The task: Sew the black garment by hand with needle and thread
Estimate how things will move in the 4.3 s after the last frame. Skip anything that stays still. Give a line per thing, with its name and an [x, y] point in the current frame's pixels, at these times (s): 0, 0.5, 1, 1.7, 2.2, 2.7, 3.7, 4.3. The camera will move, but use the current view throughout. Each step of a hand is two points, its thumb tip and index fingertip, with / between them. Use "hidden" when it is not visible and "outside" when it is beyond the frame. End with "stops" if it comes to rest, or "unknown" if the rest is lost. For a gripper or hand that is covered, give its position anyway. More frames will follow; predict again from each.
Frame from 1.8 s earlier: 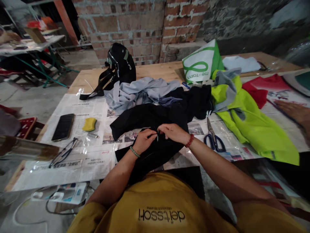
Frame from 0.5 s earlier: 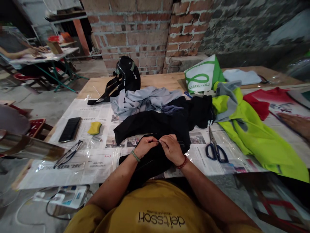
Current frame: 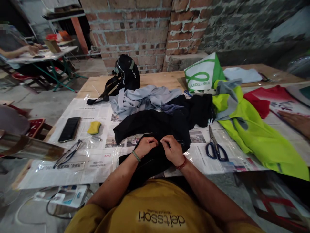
sewing needle with thread: [160, 141] [162, 135] [167, 119] [187, 94] [195, 84] [158, 141] [162, 147] [161, 148]
right hand: [164, 140]/[162, 141] [164, 128]/[165, 129] [168, 120]/[164, 118] [188, 92]/[183, 89] [195, 82]/[190, 77] [160, 142]/[157, 142] [163, 151]/[160, 151] [163, 151]/[160, 152]

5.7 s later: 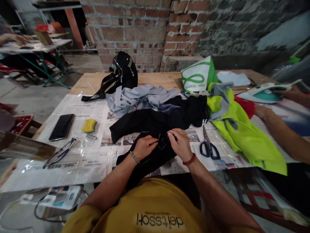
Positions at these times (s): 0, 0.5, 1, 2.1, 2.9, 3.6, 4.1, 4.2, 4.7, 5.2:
sewing needle with thread: [164, 135] [157, 139] [158, 139] [162, 137] [176, 109] [188, 85] [185, 87] [172, 106] [155, 135] [154, 137]
left hand: [157, 143]/[160, 141] [154, 143]/[158, 145] [156, 142]/[158, 142] [158, 147]/[158, 149] [155, 144]/[156, 144] [154, 144]/[156, 144] [154, 145]/[156, 144] [154, 146]/[155, 144] [152, 144]/[151, 147] [152, 143]/[153, 145]
right hand: [169, 135]/[167, 135] [157, 138]/[156, 140] [159, 133]/[160, 135] [163, 130]/[164, 131] [176, 100]/[178, 103] [196, 70]/[198, 71] [189, 78]/[189, 80] [172, 97]/[172, 99] [158, 135]/[153, 138] [161, 138]/[153, 140]

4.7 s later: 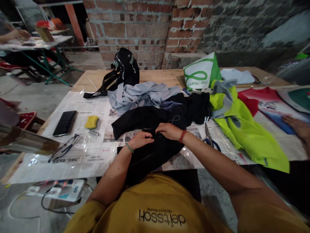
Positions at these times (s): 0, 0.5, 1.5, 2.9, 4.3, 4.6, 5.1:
sewing needle with thread: [156, 131] [156, 133] [156, 134] [156, 137] [159, 134] [163, 129] [174, 111]
right hand: [159, 132]/[154, 135] [163, 134]/[155, 136] [155, 130]/[157, 133] [157, 138]/[154, 137] [164, 133]/[162, 135] [171, 122]/[168, 124] [184, 102]/[180, 102]

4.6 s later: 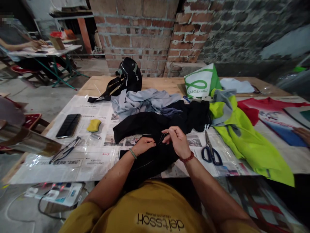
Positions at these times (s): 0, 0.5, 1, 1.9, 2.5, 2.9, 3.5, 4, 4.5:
black garment: [153, 137] [154, 137] [154, 137] [154, 137] [157, 141] [159, 140] [158, 140] [156, 137] [153, 136]
sewing needle with thread: [163, 135] [174, 118] [202, 95] [158, 137] [175, 133] [178, 132] stops
left hand: [157, 144]/[153, 148] [156, 143]/[153, 147] [156, 143]/[153, 147] [156, 144]/[154, 147] [153, 156]/[154, 154] [138, 139]/[137, 139] [151, 136]/[154, 134] [162, 143]/[164, 138] [160, 145]/[160, 141]
right hand: [171, 128]/[168, 130] [183, 110]/[180, 110] [226, 87]/[218, 84] [162, 132]/[159, 133] [176, 134]/[172, 132] [180, 133]/[176, 130] [180, 133]/[177, 131] stops

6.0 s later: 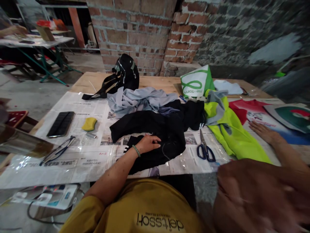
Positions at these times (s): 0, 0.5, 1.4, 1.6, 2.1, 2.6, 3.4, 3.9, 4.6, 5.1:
sewing needle with thread: hidden [163, 149] [161, 147] [162, 147] [162, 145] [165, 138] [162, 140] [163, 138] [164, 139] [167, 137]

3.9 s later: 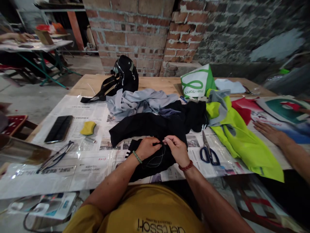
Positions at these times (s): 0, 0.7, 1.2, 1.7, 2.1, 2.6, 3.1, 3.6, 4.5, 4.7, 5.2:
sewing needle with thread: [164, 142] [165, 143] [169, 141] [170, 131] [190, 107] [207, 86] [165, 143] [173, 134] [165, 144] stops
right hand: [166, 139]/[164, 139] [167, 138]/[168, 140] [170, 133]/[172, 135] [177, 123]/[177, 124] [196, 102]/[196, 103] [216, 76]/[216, 75] [170, 139]/[168, 137] [175, 134]/[172, 132] [168, 145]/[163, 147] stops

